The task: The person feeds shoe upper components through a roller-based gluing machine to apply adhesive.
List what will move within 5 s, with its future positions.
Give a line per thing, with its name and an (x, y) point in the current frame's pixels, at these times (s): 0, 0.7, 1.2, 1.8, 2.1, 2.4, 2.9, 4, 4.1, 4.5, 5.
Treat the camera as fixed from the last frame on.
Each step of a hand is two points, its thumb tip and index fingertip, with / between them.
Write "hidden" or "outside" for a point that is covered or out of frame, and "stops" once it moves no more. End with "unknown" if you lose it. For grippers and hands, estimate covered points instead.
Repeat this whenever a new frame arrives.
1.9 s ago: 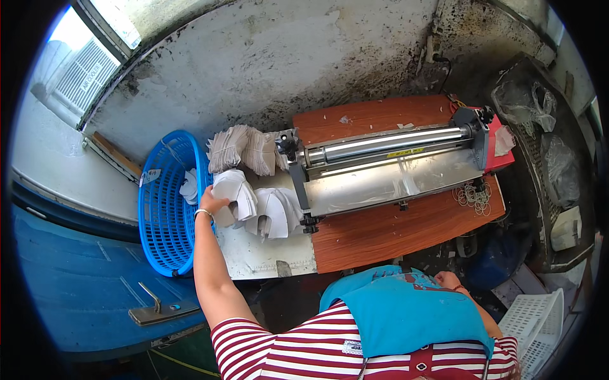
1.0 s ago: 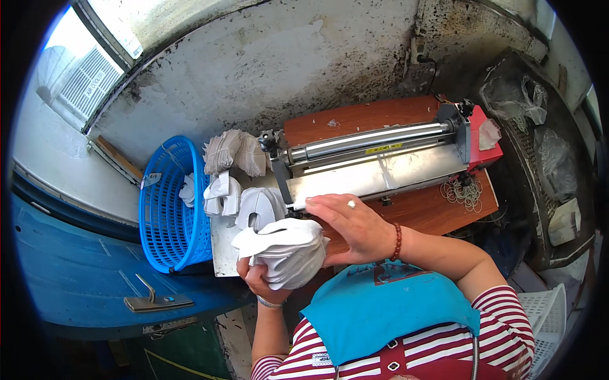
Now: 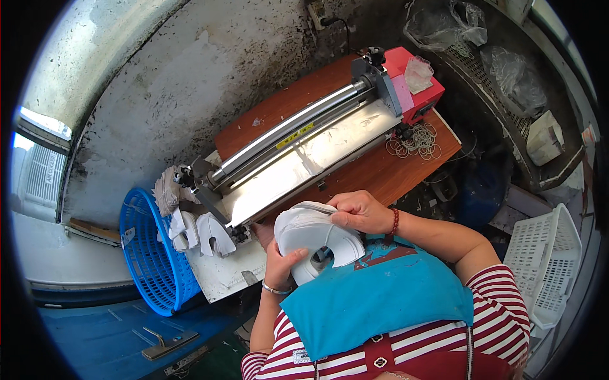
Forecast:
thick stack of white U-shaped shoe pieces: (317, 237) (347, 199) (385, 196) (377, 189) (369, 188) stops
pale rubber band: (328, 218) (414, 156) hidden hidden hidden hidden hidden hidden hidden hidden hidden
left hand: (305, 251)/(299, 229) (347, 224)/(331, 193) (365, 220)/(375, 189) (376, 204)/(361, 182) (363, 197)/(341, 187) (363, 196)/(342, 184) (355, 203)/(342, 188) (293, 159)/(293, 145) (289, 150)/(287, 133) (287, 121)/(282, 112) (289, 123)/(284, 115)
right hand: (334, 220)/(344, 222) (414, 159)/(418, 158) (394, 185)/(373, 162) (390, 212)/(385, 169) (379, 189)/(382, 171) (383, 186)/(386, 170) (426, 68)/(425, 63) (383, 175)/(387, 165) (381, 183)/(384, 168) (381, 183)/(382, 170) (384, 181)/(384, 174)

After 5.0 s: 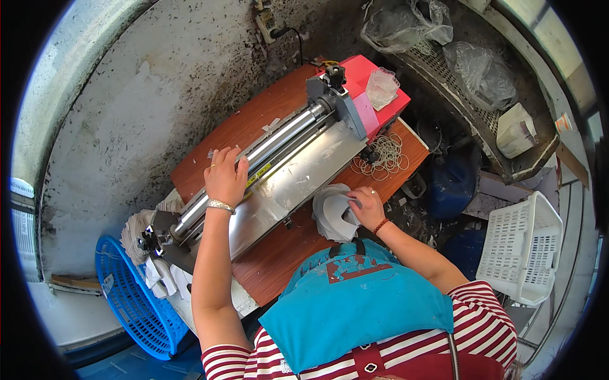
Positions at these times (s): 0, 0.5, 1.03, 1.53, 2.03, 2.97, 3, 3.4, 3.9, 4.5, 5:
thin bunch of white U-shaped shoe pieces: hidden hidden hidden hidden hidden hidden hidden hidden hidden (345, 222) (320, 189)
left hand: (244, 161)/(238, 151) (248, 161)/(242, 151) (251, 227)/(245, 211) (237, 261)/(230, 250) (235, 263)/(228, 252) (234, 258)/(228, 248) (235, 257)/(229, 247) (246, 235)/(239, 221) (250, 181)/(241, 163) (276, 131)/(272, 135) (271, 131)/(270, 137)
right hand: (352, 202)/(351, 196) (352, 200)/(352, 189) (338, 81)/(324, 72) (339, 72)/(339, 73) (336, 74)/(338, 73) (342, 77)/(317, 68) (344, 77)/(317, 67) (344, 191)/(342, 180) (355, 204)/(357, 187) (360, 220)/(356, 208) (322, 176)/(324, 184)

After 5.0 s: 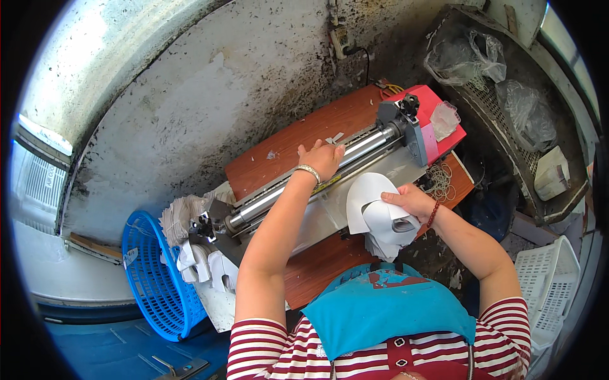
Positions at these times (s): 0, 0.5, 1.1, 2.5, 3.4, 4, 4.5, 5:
thin bunch of white U-shaped shoe pieces: (379, 206) (368, 204) (369, 204) (372, 219) (360, 212) stops
left hand: (341, 145)/(336, 150) (341, 147)/(336, 158) (341, 148)/(337, 158) (323, 151)/(324, 149) (323, 151)/(325, 149) (308, 140)/(318, 130) (301, 137)/(305, 120) (326, 157)/(322, 160)
right hand: (383, 195)/(382, 203) (365, 187)/(369, 197) (365, 184)/(373, 193) (367, 184)/(366, 187) (361, 183)/(362, 194) (359, 179)/(359, 190) (361, 187)/(364, 196) (362, 180)/(362, 191)

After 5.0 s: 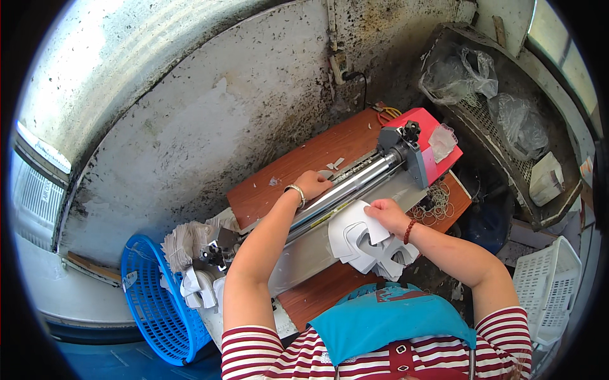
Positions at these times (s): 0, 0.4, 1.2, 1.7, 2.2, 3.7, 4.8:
left hand: (330, 184)/(325, 186) (331, 183)/(325, 186) (322, 183)/(326, 183) (316, 176)/(323, 174) (304, 162)/(313, 149) (303, 157)/(303, 152) (317, 159)/(329, 159)
right hand: (366, 204)/(366, 215) (364, 203)/(364, 215) (359, 203)/(361, 213) (359, 201)/(363, 212) (363, 206)/(365, 213) (361, 206)/(359, 193) (373, 198)/(363, 201)

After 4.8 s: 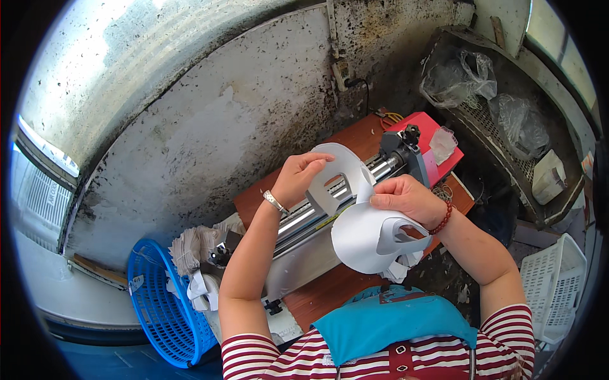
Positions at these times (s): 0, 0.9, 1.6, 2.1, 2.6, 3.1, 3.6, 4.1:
left hand: (322, 164)/(332, 164) (307, 167)/(316, 162) (335, 189)/(333, 191) (315, 167)/(326, 151) (330, 192)/(329, 190) (313, 165)/(310, 160) (329, 192)/(330, 189) (324, 184)/(330, 180)
right hand: (375, 199)/(365, 203) (373, 220)/(373, 228) (373, 208)/(373, 218) (370, 209)/(374, 221) (368, 210)/(370, 218) (369, 214)/(373, 224) (367, 209)/(370, 217) (368, 204)/(369, 213)

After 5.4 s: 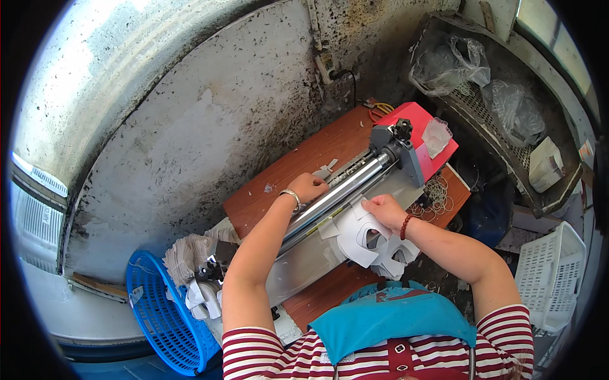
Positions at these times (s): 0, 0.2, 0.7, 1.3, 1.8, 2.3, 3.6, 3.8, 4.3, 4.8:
thin bunch of white U-shaped shoe pieces: (364, 234) (368, 240) (362, 234) (368, 241) (354, 228) (356, 224) (288, 180) (282, 180) stops
thin bunch of white U-shaped shoe pieces: hidden hidden hidden hidden hidden hidden hidden hidden (391, 258) (372, 238)
left hand: (323, 190)/(324, 186) (311, 176)/(311, 168) (322, 189)/(322, 188) (293, 165)/(297, 138) (321, 187)/(322, 184) (309, 169)/(318, 153) (284, 184)/(287, 176) (321, 180)/(322, 175) (359, 176)/(348, 174) (346, 172)/(339, 174)
right hand: (361, 203)/(362, 213) (362, 213)/(365, 217) (360, 204)/(361, 210) (363, 219)/(367, 222) (361, 203)/(361, 213) (366, 206)/(366, 207) (404, 247)/(406, 232) (403, 243)/(402, 230) (405, 253)/(405, 244) (376, 219)/(376, 225)

